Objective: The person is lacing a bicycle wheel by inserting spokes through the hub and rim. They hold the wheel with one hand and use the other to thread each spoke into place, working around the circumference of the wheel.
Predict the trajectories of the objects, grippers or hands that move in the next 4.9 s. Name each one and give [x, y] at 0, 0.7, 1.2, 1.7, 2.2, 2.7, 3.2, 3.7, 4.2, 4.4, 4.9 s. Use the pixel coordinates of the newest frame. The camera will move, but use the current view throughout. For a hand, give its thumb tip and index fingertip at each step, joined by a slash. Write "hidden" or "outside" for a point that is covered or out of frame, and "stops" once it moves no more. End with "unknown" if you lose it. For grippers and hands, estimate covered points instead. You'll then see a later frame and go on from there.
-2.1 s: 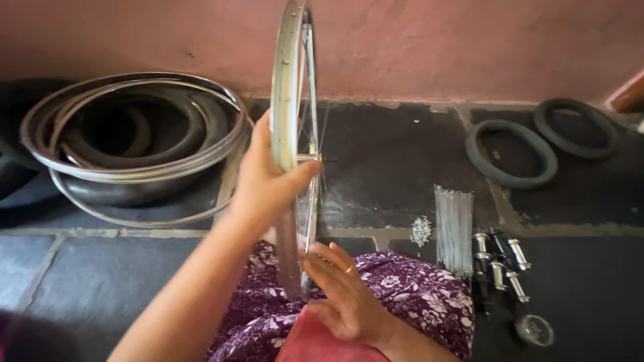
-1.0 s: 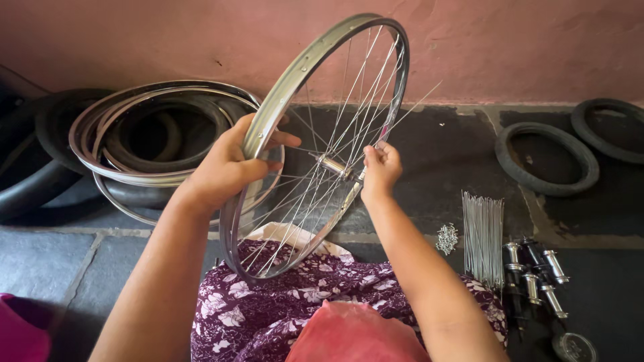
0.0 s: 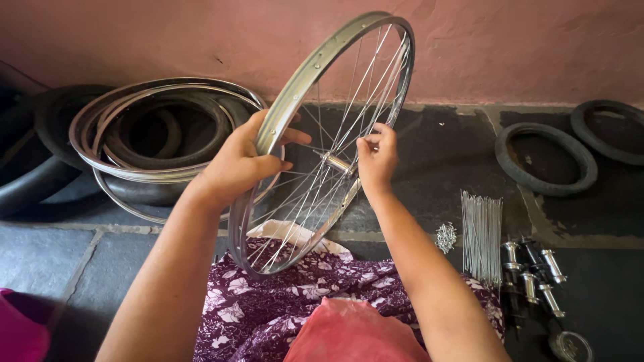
silver spoked bicycle wheel: [325, 151] [323, 150] [324, 158] [328, 160] [330, 160] [322, 167] [319, 157] [337, 133] [342, 132] [340, 138] [365, 164]
left hand: [278, 165]/[295, 116] [286, 163]/[294, 123] [285, 186]/[298, 142] [282, 205]/[296, 158] [294, 240]/[278, 199] [280, 243]/[295, 203] [261, 237]/[271, 194] [279, 149]/[297, 114] [286, 153]/[305, 123] [296, 172]/[311, 142] [394, 238]/[404, 213]
right hand: [358, 134]/[375, 118] [338, 162]/[319, 135] [337, 150]/[343, 150] [312, 133]/[322, 132] [327, 159]/[321, 156] [345, 206]/[340, 192] [445, 233]/[445, 227] [427, 247]/[422, 242] [426, 234]/[422, 227] [404, 217]/[401, 212] [359, 307]/[362, 297]

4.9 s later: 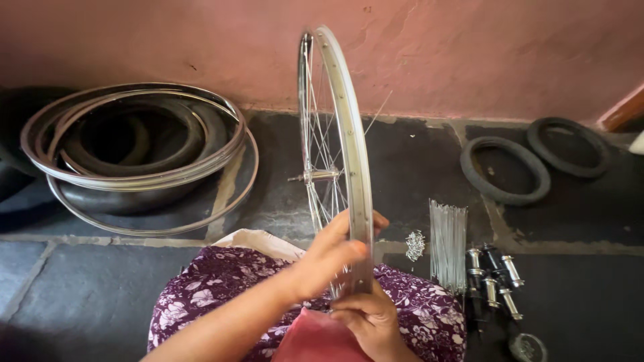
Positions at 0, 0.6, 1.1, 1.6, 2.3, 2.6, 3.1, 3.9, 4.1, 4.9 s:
silver spoked bicycle wheel: [335, 173] [354, 175] [348, 176] stops
small silver spoke nipple: hidden [350, 310] [366, 271] [388, 216] hidden hidden hidden [379, 248] stops
left hand: [361, 245]/[372, 221] [379, 227]/[383, 226] [374, 216]/[378, 218] [378, 215]/[383, 213] [376, 220]/[381, 216] [372, 237]/[380, 229] [373, 239]/[387, 234] [371, 241]/[386, 239] [373, 242]/[384, 245] [367, 243]/[381, 237]
right hand: [329, 315]/[333, 306] [353, 314]/[355, 306] [395, 299]/[397, 293] [395, 224]/[393, 212] [382, 231]/[380, 222] [379, 249]/[376, 238] [385, 255]/[383, 244] [382, 264]/[403, 239] [380, 281]/[405, 252] [370, 295]/[384, 268]

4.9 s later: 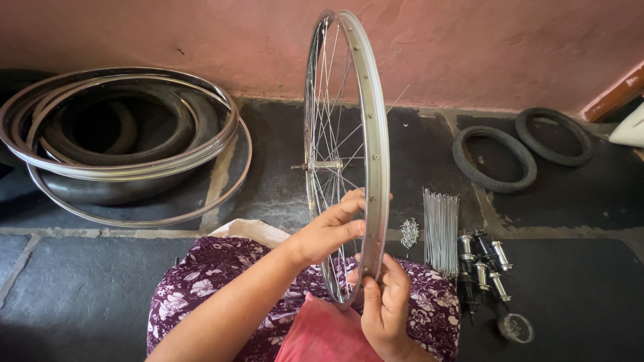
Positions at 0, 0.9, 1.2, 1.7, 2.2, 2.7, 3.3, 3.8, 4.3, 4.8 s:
silver spoked bicycle wheel: [345, 162] [286, 147] [280, 144] [299, 149] [306, 153] [308, 159] [308, 158] [295, 165] [285, 157] [287, 141]
left hand: [366, 231]/[380, 225] [243, 216]/[245, 165] [206, 208]/[212, 159] [247, 229]/[255, 187] [252, 242]/[264, 195] [252, 251]/[266, 212] [268, 259]/[250, 212] [245, 257]/[249, 238] [233, 263]/[232, 245] [217, 223]/[222, 198]
right hand: [368, 282]/[381, 255] [352, 205]/[361, 184] [366, 141]/[386, 132] [307, 168]/[290, 147] [308, 161]/[315, 165] [289, 169]/[283, 151] [309, 170]/[302, 168] [325, 213]/[321, 202] [410, 233]/[406, 228] [396, 230]/[397, 225]

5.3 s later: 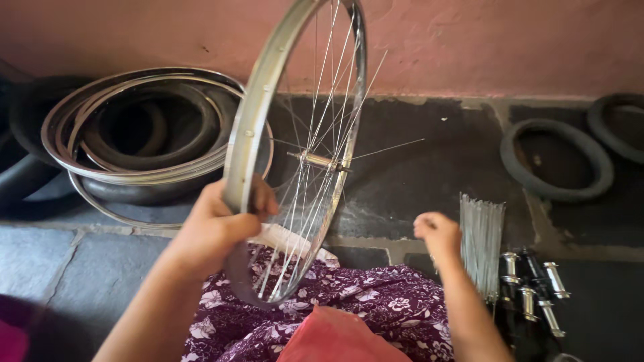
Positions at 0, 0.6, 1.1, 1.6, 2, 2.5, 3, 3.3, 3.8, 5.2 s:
silver spoked bicycle wheel: [300, 151] [351, 174] [350, 172] [349, 172] [351, 173] [350, 177] [346, 176] [350, 176] [350, 177] [332, 171]
small silver spoke nipple: hidden [358, 326] [356, 328] [418, 308] [417, 246] hidden hidden hidden hidden hidden
left hand: [261, 226]/[261, 210] [385, 256]/[402, 244] [383, 234]/[388, 234] [387, 229]/[391, 231] [390, 225]/[397, 227] [394, 222]/[402, 220] [388, 224]/[394, 222] [394, 225]/[404, 224] [392, 227]/[407, 225] [336, 225]/[343, 186]
right hand: [417, 222]/[416, 219] [359, 326]/[357, 317] [359, 331]/[357, 321] [423, 307]/[420, 300] [423, 251]/[429, 241] [407, 241]/[403, 231] [398, 254]/[392, 240] [412, 262]/[398, 239] [411, 268]/[406, 248] [334, 298]/[361, 250]

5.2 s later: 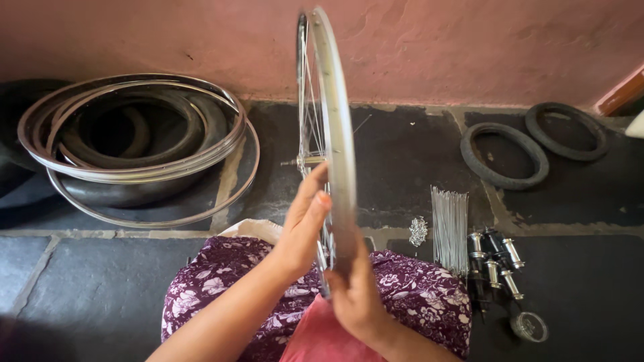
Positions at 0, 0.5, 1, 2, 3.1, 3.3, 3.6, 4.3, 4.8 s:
silver spoked bicycle wheel: [325, 158] [285, 146] [288, 147] [299, 150] [305, 161] [302, 164] [299, 165] [287, 143] [278, 139]
left hand: [333, 202]/[336, 170] [220, 210]/[224, 175] [223, 219]/[230, 186] [248, 223]/[258, 184] [273, 254]/[244, 208] [287, 206]/[278, 154] [271, 241]/[284, 201] [231, 200]/[243, 166] [210, 185]/[228, 148]
right hand: [329, 276]/[352, 230] [353, 182]/[359, 175] [340, 134]/[342, 133] [299, 168]/[279, 147] [303, 166]/[304, 160] [297, 171]/[304, 165] [348, 186]/[348, 175] [405, 243]/[405, 242] [404, 241]/[404, 243]

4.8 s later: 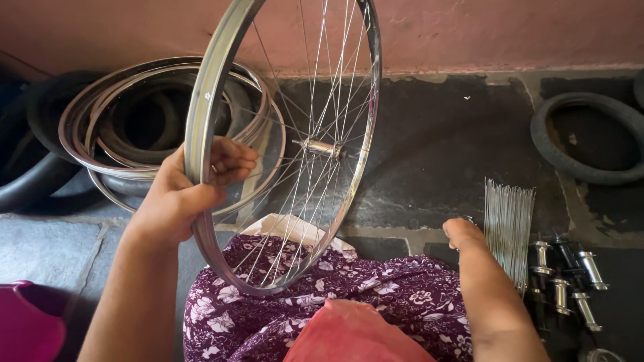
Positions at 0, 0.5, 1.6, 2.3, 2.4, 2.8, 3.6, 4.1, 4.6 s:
silver spoked bicycle wheel: [292, 139] [303, 143] [372, 164] [366, 165] stops
small silver spoke nipple: hidden hidden hidden [445, 230] [423, 225] [424, 223] [426, 219] [419, 218] hidden
left hand: [216, 196]/[236, 153] [253, 202]/[268, 165] [399, 212]/[405, 215] [405, 199]/[412, 200] [406, 201]/[413, 200] [413, 202]/[421, 199] [410, 200]/[419, 199] [411, 201]/[421, 198] [408, 200]/[416, 194]
right hand: [449, 235]/[448, 236] [436, 215]/[432, 208] [375, 315]/[376, 307] [453, 238]/[454, 225] [436, 228]/[434, 218] [422, 221]/[420, 213] [433, 219]/[433, 214] [424, 218]/[426, 213] [418, 232]/[414, 224]

